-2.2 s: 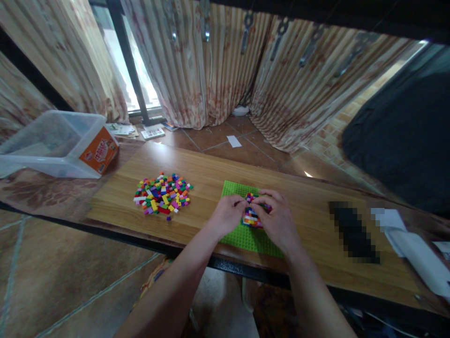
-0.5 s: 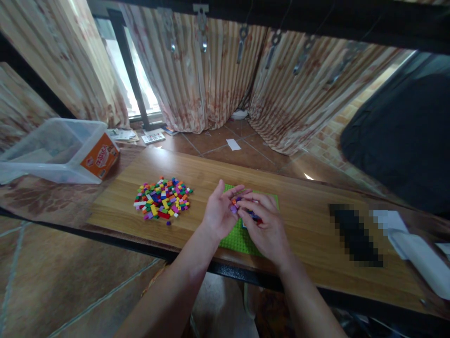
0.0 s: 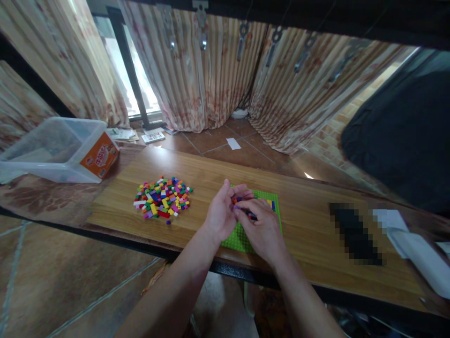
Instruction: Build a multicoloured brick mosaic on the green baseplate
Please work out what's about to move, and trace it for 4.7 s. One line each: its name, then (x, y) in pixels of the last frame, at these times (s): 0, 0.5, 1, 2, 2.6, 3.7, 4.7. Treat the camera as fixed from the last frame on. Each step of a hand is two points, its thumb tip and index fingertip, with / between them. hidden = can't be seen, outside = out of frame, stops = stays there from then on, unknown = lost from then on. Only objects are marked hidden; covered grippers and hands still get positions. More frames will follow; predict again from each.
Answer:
small purple brick: (235, 208) (248, 204) (247, 203) (247, 202) (249, 199) (249, 199) hidden
small dark blue brick: hidden hidden hidden hidden (267, 192) (269, 193) (246, 206)
left hand: (228, 181)/(245, 189) (246, 203)/(246, 208) (244, 207)/(248, 212) (245, 207)/(248, 209) (246, 201)/(245, 207) (235, 188)/(241, 193) (244, 211)/(245, 216)
right hand: (238, 208)/(234, 209) (253, 204)/(245, 205) (252, 201)/(245, 201) (253, 204)/(246, 205) (270, 196)/(264, 194) (269, 196)/(266, 195) (250, 211)/(243, 210)

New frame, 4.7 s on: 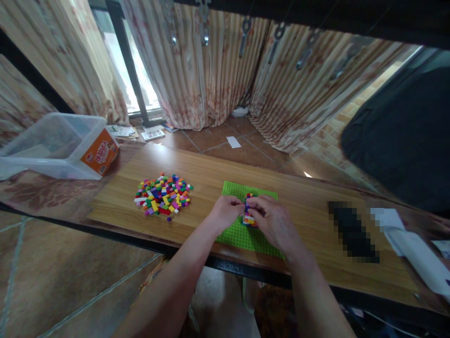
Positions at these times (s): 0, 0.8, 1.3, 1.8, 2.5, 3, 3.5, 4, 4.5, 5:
small lilac brick: hidden hidden hidden hidden hidden (242, 199) (253, 199) (249, 206) (251, 208) (252, 208)
small orange brick: hidden hidden hidden hidden hidden (238, 196) (229, 199) hidden hidden hidden
left hand: (244, 208)/(245, 213) (244, 208)/(245, 215) (244, 207)/(246, 214) (243, 207)/(246, 214) (242, 199)/(243, 208) (226, 174)/(249, 180) (235, 181)/(241, 188) (246, 204)/(244, 210) (245, 206)/(245, 213) (250, 206)/(247, 212)
right hand: (250, 208)/(243, 208) (252, 204)/(249, 206) (250, 204)/(248, 207) (251, 203)/(247, 207) (254, 204)/(251, 206) (249, 201)/(246, 199) (255, 201)/(250, 200) (252, 209)/(250, 211) (252, 208)/(253, 206) (254, 207)/(255, 210)

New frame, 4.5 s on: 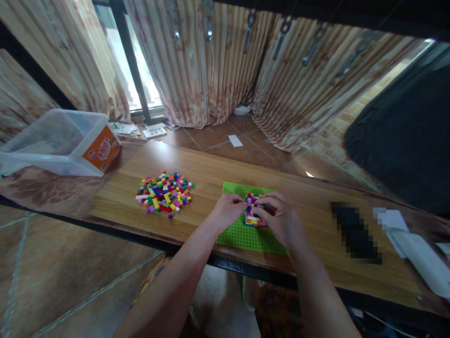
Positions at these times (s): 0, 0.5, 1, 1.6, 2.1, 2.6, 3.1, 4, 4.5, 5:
small orange brick: hidden hidden hidden hidden (246, 202) (265, 196) (258, 204) (253, 210) stops
left hand: (247, 205)/(247, 212) (251, 205)/(248, 211) (252, 207)/(248, 211) (244, 184)/(243, 196) (236, 172)/(261, 183) (245, 184)/(248, 189) (252, 210)/(250, 203) (251, 213)/(250, 203) (251, 213)/(249, 203) (253, 212)/(247, 197)
right hand: (253, 207)/(254, 205) (256, 206)/(256, 209) (255, 207)/(255, 210) (264, 199)/(262, 202) (250, 200)/(244, 196) (268, 198)/(265, 197) (262, 209)/(252, 206) (257, 208)/(252, 206) (259, 206)/(257, 206) (259, 208)/(258, 209)

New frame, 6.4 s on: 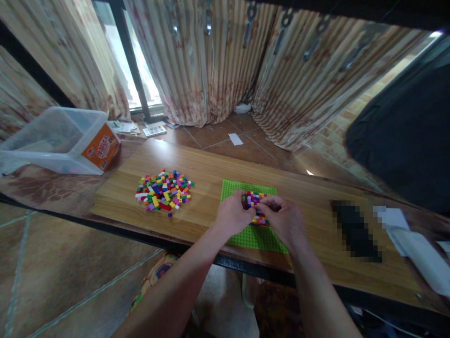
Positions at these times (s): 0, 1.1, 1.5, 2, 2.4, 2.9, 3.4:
long red brick: (165, 207) (165, 207) (165, 208) (166, 208) (174, 195) (268, 200) (261, 200)
left hand: (253, 209)/(247, 196) (249, 198)/(248, 192) (160, 171)/(165, 166) (113, 180)/(112, 177) (139, 174)/(137, 172) (228, 190)/(229, 188) (249, 193)/(249, 188)
right hand: (258, 203)/(258, 207) (272, 194)/(275, 190) (212, 210)/(208, 207) (168, 210)/(170, 207) (178, 200)/(179, 199) (271, 206)/(267, 201) (271, 203)/(266, 202)

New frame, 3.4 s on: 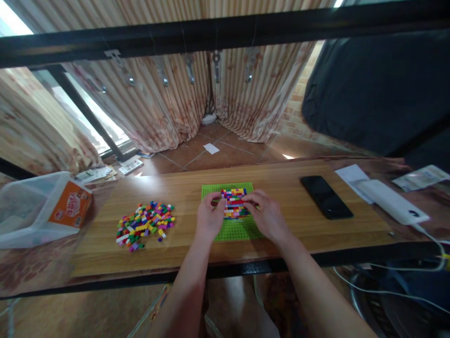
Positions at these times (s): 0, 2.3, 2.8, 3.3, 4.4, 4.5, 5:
small dark purple brick: (160, 239) (160, 239) (182, 224) (205, 207) (249, 200) stops
right hand: (245, 202)/(240, 203) (171, 237)/(164, 240) (163, 244)/(159, 245) (205, 209)/(203, 207) (247, 199)/(247, 199) stops

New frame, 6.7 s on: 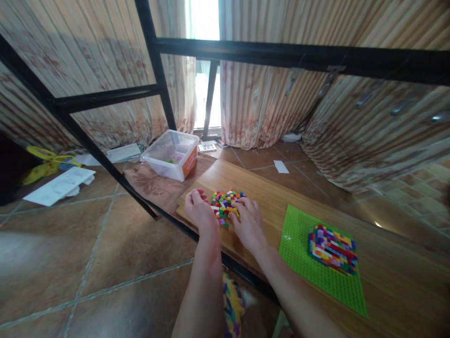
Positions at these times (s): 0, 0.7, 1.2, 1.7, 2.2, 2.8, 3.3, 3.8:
pile of multicoloured bricks: (225, 205) (234, 201) (238, 205) stops
left hand: (195, 191)/(201, 192) (225, 190)/(224, 186) (234, 193)/(235, 193) (234, 194)/(236, 192) stops
right hand: (231, 212)/(230, 207) (233, 208)/(237, 190) (235, 206)/(236, 199) (236, 205)/(235, 202) (236, 205)/(236, 203) (236, 204)/(235, 203) (237, 204)/(238, 208) (237, 202)/(238, 207)

